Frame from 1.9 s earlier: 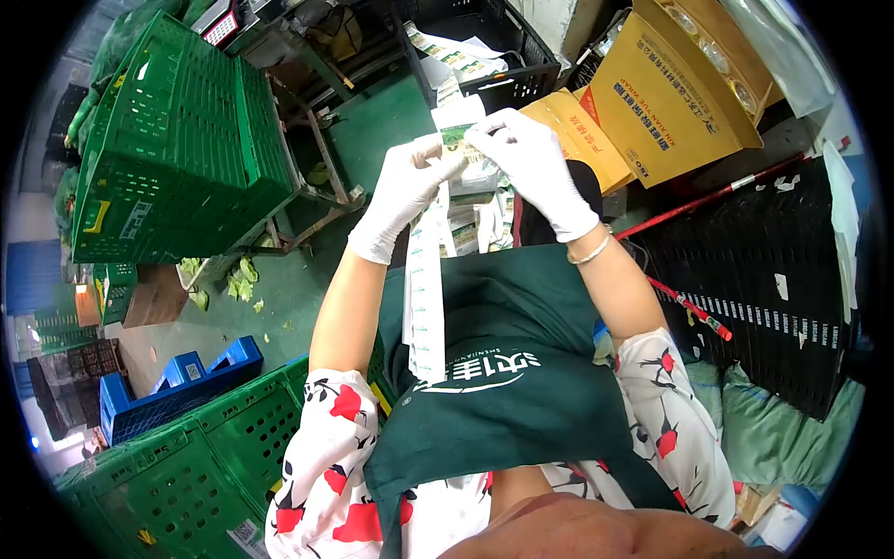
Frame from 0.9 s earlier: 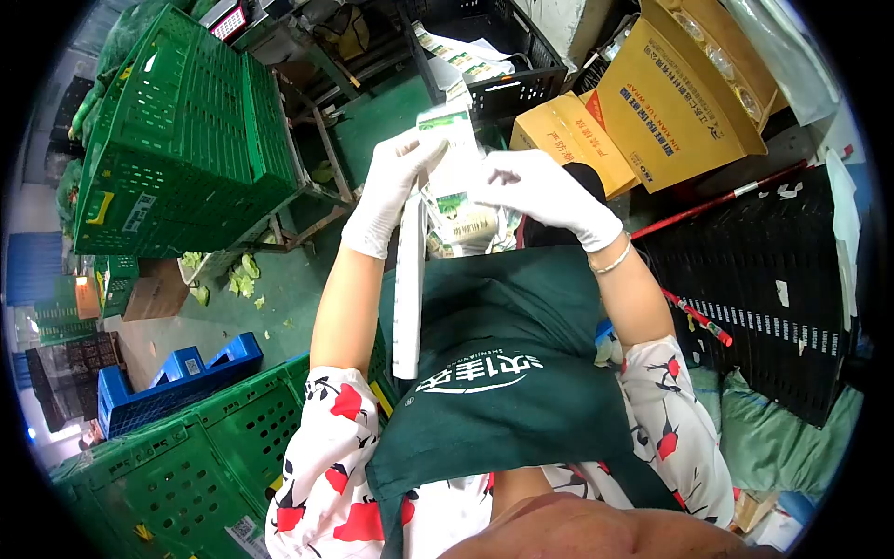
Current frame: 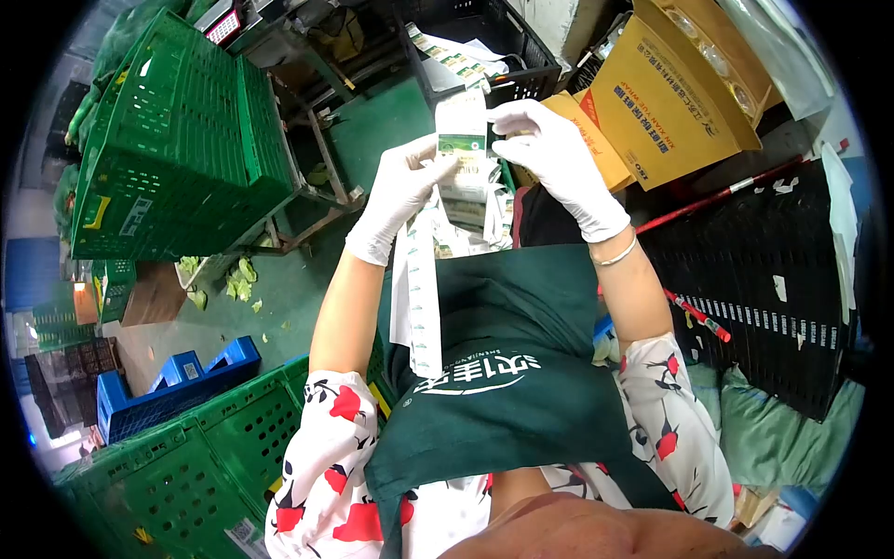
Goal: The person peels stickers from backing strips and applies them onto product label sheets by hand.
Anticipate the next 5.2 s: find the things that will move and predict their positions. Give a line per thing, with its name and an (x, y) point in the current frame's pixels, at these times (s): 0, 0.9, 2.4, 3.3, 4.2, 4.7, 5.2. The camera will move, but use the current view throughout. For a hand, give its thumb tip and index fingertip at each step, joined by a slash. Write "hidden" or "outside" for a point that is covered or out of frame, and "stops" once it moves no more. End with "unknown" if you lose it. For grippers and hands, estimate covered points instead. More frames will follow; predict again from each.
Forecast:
long strip of green and white product labels: (464, 159) (465, 161) (442, 171) (459, 161) (388, 122) (359, 107) (354, 102)
folded white sheet of small oval stickers: (418, 285) (432, 289) (392, 277) (401, 279) (437, 225) (432, 196) (439, 187)
left hand: (459, 158)/(464, 141) (459, 166)/(463, 158) (431, 141)/(442, 134) (445, 145)/(452, 128) (370, 122)/(373, 110) (330, 117)/(331, 104) (326, 111)/(320, 98)
right hand: (499, 146)/(492, 120) (475, 149)/(471, 109) (477, 174)/(491, 109) (489, 166)/(491, 134) (471, 210)/(478, 182) (502, 195)/(502, 177) (514, 177)/(509, 139)

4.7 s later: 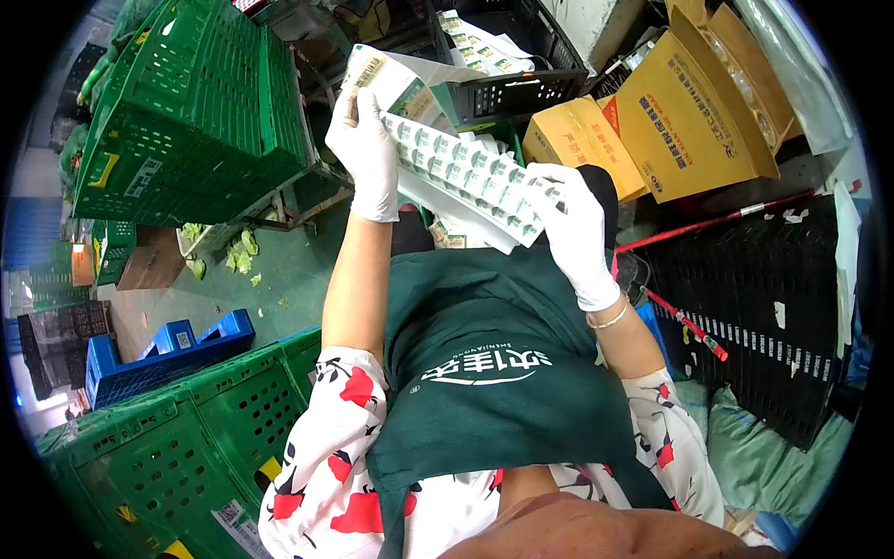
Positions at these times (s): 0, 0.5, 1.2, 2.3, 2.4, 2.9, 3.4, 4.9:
long strip of green and white product labels: (394, 84) (391, 77) (467, 114) (485, 151) (482, 152) (495, 148) (503, 150) (449, 92)
folded white sheet of small oval stickers: (461, 182) (468, 174) (421, 245) (423, 265) (422, 261) (448, 272) (449, 274) (482, 215)
left hand: (364, 90)/(365, 78) (362, 83)/(356, 69) (451, 115)/(453, 96) (478, 134)/(486, 130) (477, 128)/(484, 123) (494, 148)/(497, 143) (498, 149)/(505, 141) (449, 100)/(441, 85)
right hand: (532, 189)/(533, 171) (546, 172)/(545, 135) (564, 136)/(557, 169) (503, 166)/(504, 169) (508, 168)/(511, 174) (509, 131)/(525, 123) (509, 133)/(517, 106) (486, 191)/(480, 158)

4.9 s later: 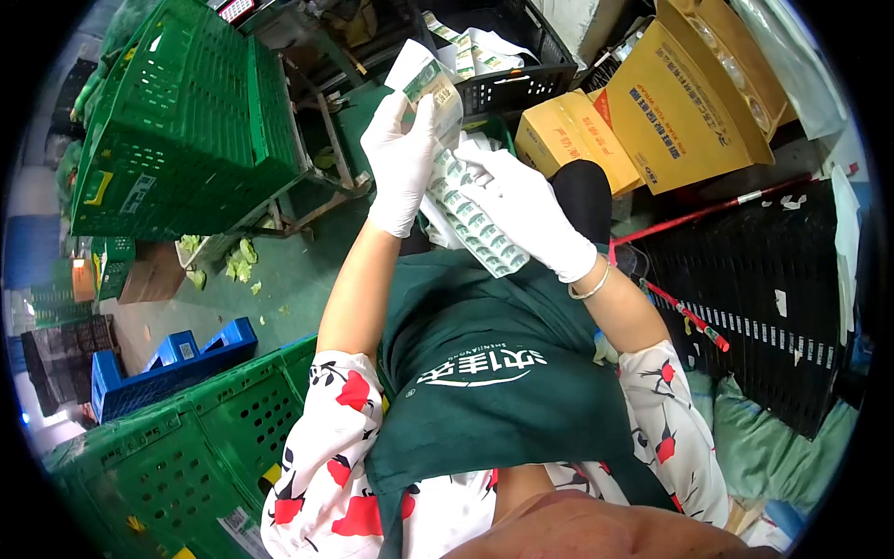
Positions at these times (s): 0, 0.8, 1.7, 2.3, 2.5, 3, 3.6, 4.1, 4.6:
long strip of green and white product labels: (430, 95) (456, 130) (489, 146) (493, 150) (485, 149) (494, 151) (491, 150) (469, 118) (469, 103)
folded white sheet of small oval stickers: (469, 217) (415, 260) (425, 277) (439, 281) (432, 281) (441, 281) (428, 276) (453, 259) (487, 248)
left hand: (430, 102)/(422, 89) (450, 130)/(457, 108) (474, 151)/(481, 138) (488, 153)/(493, 138) (482, 150)/(490, 141) (490, 157)/(495, 145) (485, 153)/(491, 140) (464, 131)/(470, 120) (467, 122)/(460, 99)
right hand: (472, 193)/(464, 160) (538, 119)/(532, 142) (503, 128)/(519, 124) (499, 130)/(515, 114) (498, 144)/(508, 138) (499, 133)/(508, 114) (523, 140)/(522, 112) (487, 172)/(495, 147) (477, 175)/(481, 158)

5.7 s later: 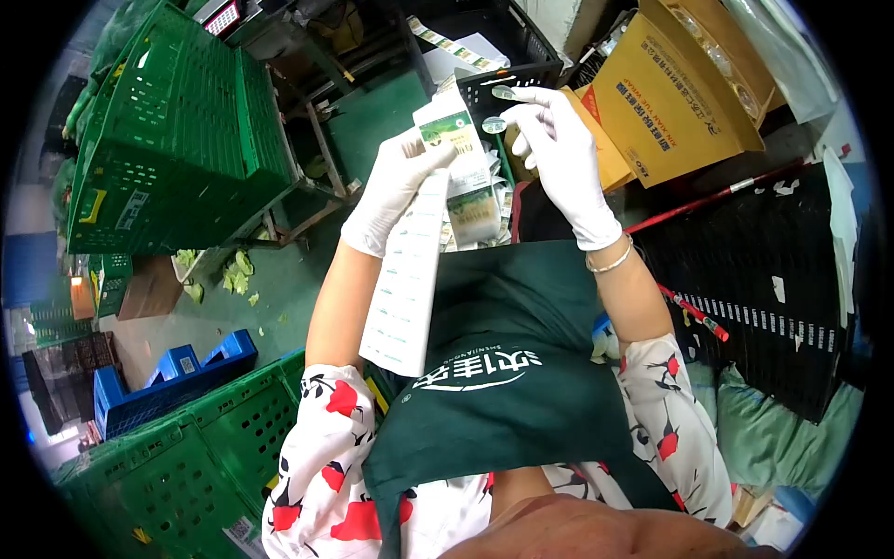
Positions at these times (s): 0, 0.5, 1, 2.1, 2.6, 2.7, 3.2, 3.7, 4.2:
long strip of green and white product labels: (458, 157) (468, 155) (477, 149) (363, 101) (349, 88) (340, 86) (346, 83) (439, 120) (451, 154)
folded white sheet of small oval stickers: (407, 277) (420, 281) (419, 285) (452, 182) (451, 168) (452, 166) (442, 171) (408, 264) (423, 275)
left hand: (452, 149)/(459, 136) (458, 143)/(467, 139) (475, 163)/(482, 143) (340, 106)/(339, 94) (322, 99)/(322, 87) (317, 94)/(315, 85) (324, 91)/(319, 82) (427, 122)/(433, 102) (439, 128)/(448, 121)
right hand: (514, 121)/(516, 97) (482, 147)/(498, 93) (486, 125)/(501, 123) (506, 191)/(515, 145) (521, 164)/(522, 153) (518, 171)/(521, 159) (515, 168)/(487, 150) (550, 122)/(539, 147) (485, 183)/(493, 191)

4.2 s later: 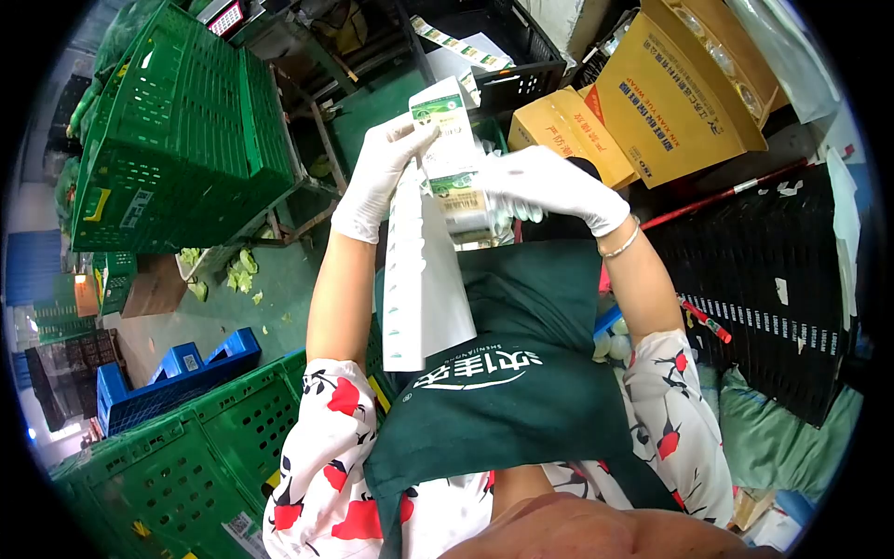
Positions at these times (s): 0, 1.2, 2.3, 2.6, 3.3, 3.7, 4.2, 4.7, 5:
long strip of green and white product labels: (450, 154) (477, 149) (457, 141) (478, 147) (417, 98) (396, 95) (397, 93) (400, 92) (404, 98)
folded white sheet of small oval stickers: (422, 274) (443, 283) (434, 276) (446, 283) (455, 212) (455, 206) (447, 203) (438, 182) (438, 186)
left hand: (438, 128)/(447, 121) (461, 152)/(465, 127) (449, 132)/(455, 118) (470, 151)/(476, 132) (410, 103)/(400, 85) (387, 97)/(378, 79) (387, 99)/(373, 83) (388, 97)/(380, 84) (390, 95)/(391, 87)
right hand: (483, 182)/(492, 191) (486, 119)/(505, 108) (497, 141)/(497, 128) (489, 121)/(490, 94) (476, 223)/(481, 196) (478, 216)/(480, 167) (459, 190)/(451, 163) (470, 184)/(452, 153) (477, 197)/(451, 155)

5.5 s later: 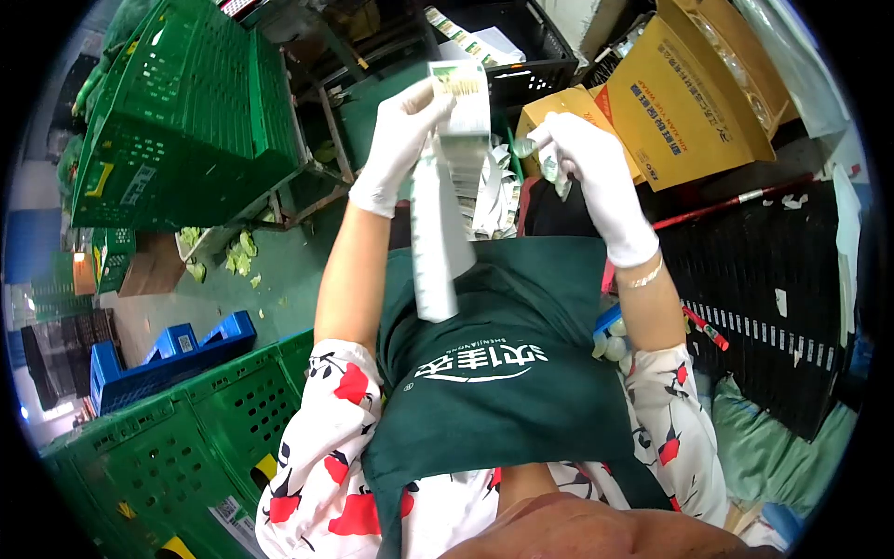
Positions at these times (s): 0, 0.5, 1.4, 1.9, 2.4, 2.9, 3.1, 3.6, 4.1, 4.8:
long strip of green and white product labels: (462, 106) (480, 157) (477, 138) (475, 145) (488, 142) (477, 136) (483, 135) (478, 149) (480, 138) (453, 96)
folded white sheet of small oval stickers: (437, 235) (423, 250) (432, 254) (431, 251) (434, 258) (422, 258) (422, 260) (425, 263) (433, 261) (470, 234)
left hand: (451, 98)/(454, 81) (471, 122)/(483, 115) (476, 130)/(480, 125) (463, 118)/(472, 112) (483, 145)/(489, 130) (472, 137)/(475, 103) (472, 150)/(477, 105) (473, 149)/(485, 132) (490, 149)/(492, 138) (460, 105)/(461, 91)
right hand: (556, 123)/(536, 147) (499, 194)/(516, 219) (529, 118)/(526, 111) (493, 166)/(497, 162) (506, 107)/(520, 92) (543, 108)/(540, 93) (537, 111)/(532, 84) (499, 142)/(496, 155) (502, 130)/(493, 103) (454, 175)/(463, 154)

